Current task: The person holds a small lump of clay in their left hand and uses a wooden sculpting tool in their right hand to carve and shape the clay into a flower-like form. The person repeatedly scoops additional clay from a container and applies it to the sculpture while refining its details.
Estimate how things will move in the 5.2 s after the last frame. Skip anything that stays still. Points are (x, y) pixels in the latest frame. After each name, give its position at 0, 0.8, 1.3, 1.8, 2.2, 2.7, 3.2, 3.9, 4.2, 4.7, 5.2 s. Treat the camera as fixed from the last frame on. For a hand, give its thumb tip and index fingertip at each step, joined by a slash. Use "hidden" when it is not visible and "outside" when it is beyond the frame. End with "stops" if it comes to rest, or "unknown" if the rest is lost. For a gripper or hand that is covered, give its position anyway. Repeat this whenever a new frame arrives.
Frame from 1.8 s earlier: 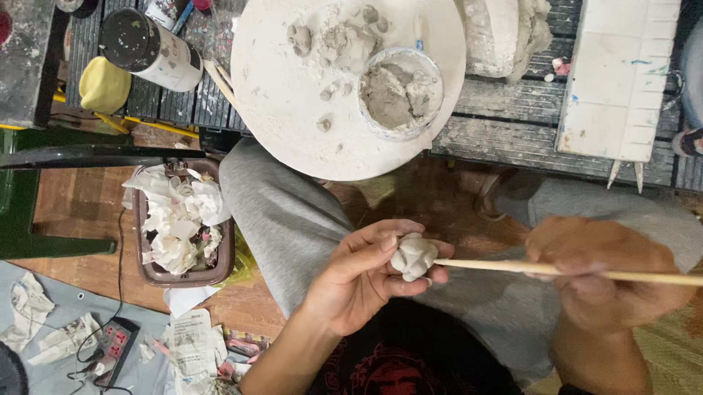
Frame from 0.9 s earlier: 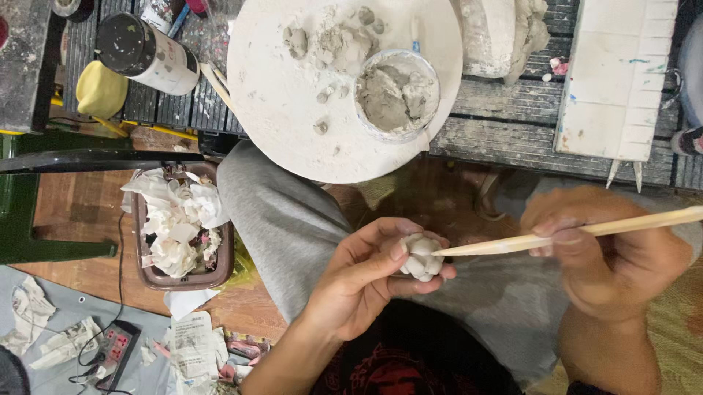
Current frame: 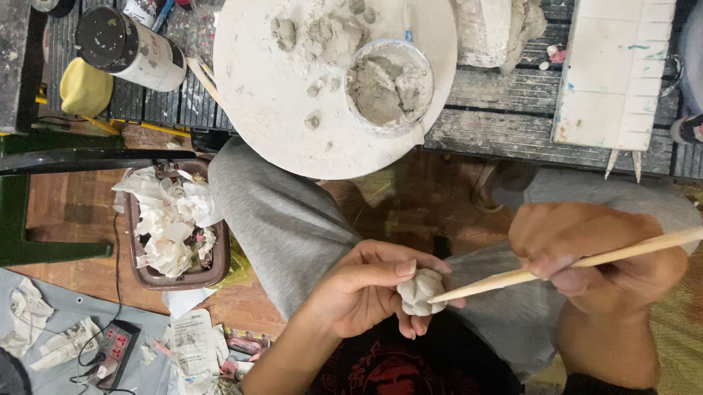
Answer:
small gray clay flower: (421, 292) (421, 278) (419, 286) (417, 304) (419, 313) (421, 320) (423, 322) (436, 286) (435, 281) (437, 278) (435, 257)
wooden sculpting knife: (571, 264) (570, 296) (569, 308) (580, 287) (570, 287) (575, 286) (574, 285) (573, 299) (573, 282) (573, 280) (584, 263)
left hand: (405, 263)/(443, 269) (400, 250)/(440, 254) (397, 254)/(440, 262) (400, 265)/(444, 292) (404, 269)/(448, 302) (408, 277)/(449, 309) (410, 278)/(450, 308) (416, 268)/(439, 254) (415, 266)/(434, 254) (415, 274)/(428, 252) (425, 286)/(432, 229)
right hand: (561, 278)/(546, 254) (573, 313)/(562, 288) (576, 321)/(564, 302) (630, 304)/(601, 283) (599, 297)/(562, 287) (598, 292)/(569, 285) (594, 287)/(562, 286) (604, 309)/(577, 294) (618, 293)/(573, 273) (600, 292)/(568, 278) (613, 263)/(583, 253)

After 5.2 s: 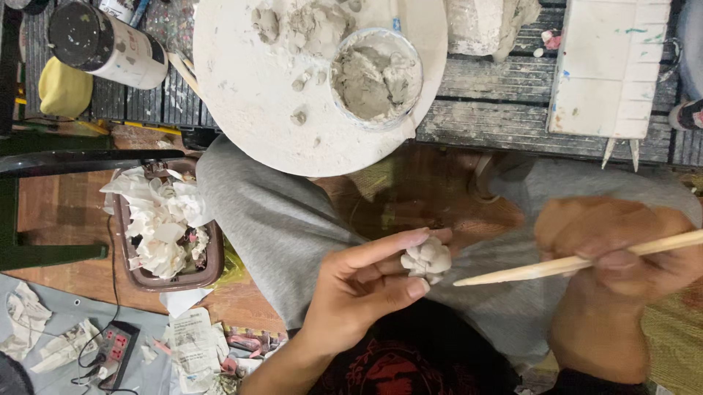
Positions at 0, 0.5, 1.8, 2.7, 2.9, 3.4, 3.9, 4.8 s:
small gray clay flower: (427, 259) (426, 271) (433, 287) (420, 278) (413, 271) (392, 257) (368, 232) (375, 243)
wooden sculpting knife: (582, 261) (570, 230) (566, 230) (561, 159) (506, 73) (447, 75) (543, 131) (511, 207)
left hand: (418, 289)/(424, 230) (420, 298)/(425, 240) (421, 293)/(445, 256) (413, 282)/(433, 246) (409, 289)/(422, 241) (400, 286)/(401, 223) (372, 258)/(367, 206) (379, 273)/(373, 216)
right hand: (612, 261)/(581, 250) (576, 216)/(553, 216) (551, 219)/(542, 225) (581, 145)/(560, 147) (486, 81)/(485, 68) (427, 76)/(425, 61) (580, 136)/(567, 131) (513, 198)/(501, 189)

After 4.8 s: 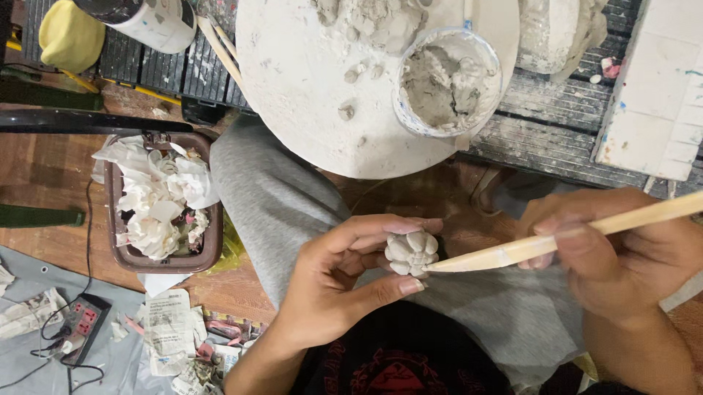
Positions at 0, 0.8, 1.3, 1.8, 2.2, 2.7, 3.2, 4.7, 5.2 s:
small gray clay flower: (411, 252) (431, 266) (430, 268) (428, 268) (427, 268) (429, 271) (428, 267) (419, 261) (412, 261)
wooden sculpting knife: (568, 235) (591, 255) (586, 266) (583, 274) (581, 277) (585, 278) (583, 286) (578, 290) (567, 306)
left hand: (410, 284)/(413, 223) (432, 297)/(438, 240) (424, 299)/(434, 239) (424, 298)/(431, 238) (423, 299)/(429, 239) (421, 300)/(432, 240) (418, 292)/(429, 232) (414, 291)/(413, 229) (415, 294)/(409, 229)
right hand: (575, 227)/(555, 214) (568, 258)/(574, 234) (644, 254)/(599, 249) (613, 260)/(582, 260) (627, 270)/(593, 269) (615, 277)/(591, 273) (634, 294)/(595, 279) (609, 291)/(580, 280) (578, 315)/(563, 298)

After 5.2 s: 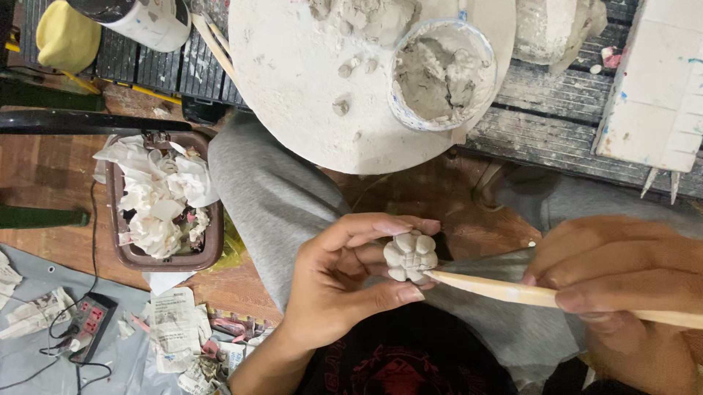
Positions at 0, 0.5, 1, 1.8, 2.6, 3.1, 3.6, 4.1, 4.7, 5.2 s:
small gray clay flower: (410, 257) (412, 260) (413, 262) (409, 264) (412, 264) (412, 266) (413, 270) (417, 274) (416, 276) (414, 270)
wooden sculpting knife: (568, 301) (568, 303) (572, 306) (561, 321) (564, 329) (571, 329) (565, 327) (573, 327) (579, 321) (570, 328)
left hand: (413, 290)/(405, 224) (415, 294)/(407, 227) (416, 299)/(411, 231) (411, 300)/(405, 231) (408, 295)/(406, 227) (405, 299)/(405, 231) (407, 300)/(409, 231) (411, 309)/(411, 238) (405, 311)/(412, 236) (416, 307)/(412, 238)
right hand: (579, 309)/(563, 292) (574, 311)/(563, 296) (585, 303)/(565, 293) (561, 334)/(551, 316) (551, 334)/(560, 322) (578, 334)/(558, 323) (569, 329)/(549, 318) (581, 340)/(555, 319) (598, 333)/(567, 312) (572, 334)/(558, 321)

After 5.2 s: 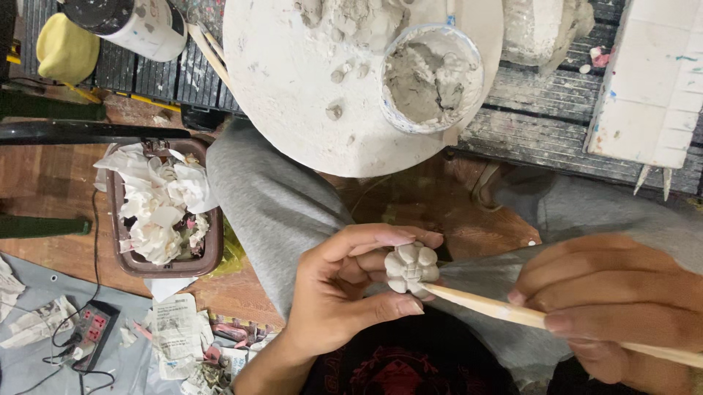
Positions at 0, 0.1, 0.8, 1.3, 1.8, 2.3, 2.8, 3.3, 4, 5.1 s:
small gray clay flower: (411, 269) (409, 269) (410, 272) (412, 275) (418, 289) (418, 290) (413, 275) (416, 274) (418, 274) (415, 268)
wooden sculpting knife: (565, 324) (564, 318) (562, 325) (571, 318) (579, 307) (577, 283) (581, 290) (563, 298) (573, 289) (579, 259)
left hand: (413, 305)/(408, 237) (415, 305)/(408, 237) (414, 309)/(410, 242) (412, 310)/(414, 244) (410, 325)/(425, 252) (409, 321)/(427, 251) (398, 289)/(423, 234) (400, 291)/(422, 240) (408, 305)/(422, 239) (410, 302)/(417, 233)
right hand: (567, 329)/(554, 317) (572, 316)/(558, 306) (552, 325)/(548, 314) (563, 322)/(554, 311) (618, 297)/(592, 296) (607, 269)/(587, 271) (594, 316)/(586, 296) (570, 307)/(559, 301) (621, 281)/(572, 273) (620, 234)/(579, 245)

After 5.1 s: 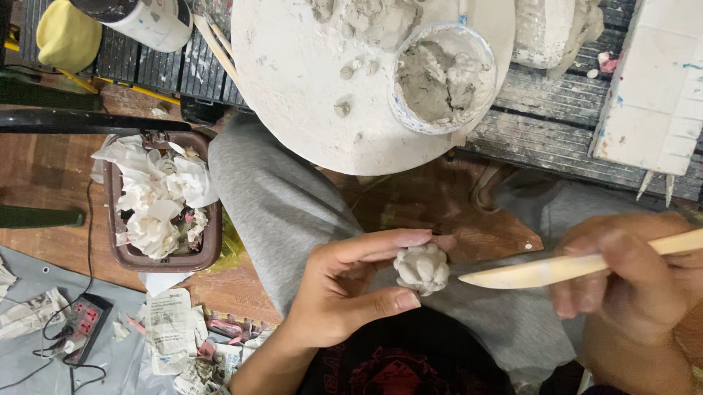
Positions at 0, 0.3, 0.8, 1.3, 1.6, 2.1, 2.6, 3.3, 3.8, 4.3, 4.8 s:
small gray clay flower: (422, 269) (410, 252) (398, 245) (396, 241) (392, 232) (404, 245) (406, 249) (401, 244) (398, 244) (394, 241) (392, 231)
wooden sculpting knife: (584, 263) (600, 164) (553, 100) (584, 87) (601, 160) (568, 286) (568, 289) (595, 242) (580, 110) (561, 90) (578, 103)
left hand: (416, 303)/(424, 234) (402, 272)/(413, 215) (389, 264)/(400, 210) (388, 259)/(399, 207) (386, 254)/(393, 198) (400, 279)/(400, 214) (404, 282)/(404, 224) (397, 272)/(400, 212) (393, 268)/(396, 211) (390, 263)/(395, 209) (386, 254)/(389, 199)
right hand: (626, 240)/(584, 250) (658, 188)/(626, 166) (516, 87)/(518, 75) (561, 80)/(556, 77) (669, 169)/(614, 174) (598, 274)/(562, 262) (585, 272)/(557, 264) (647, 225)/(621, 216) (538, 96)/(535, 76) (521, 84)/(523, 70) (615, 111)/(587, 112)

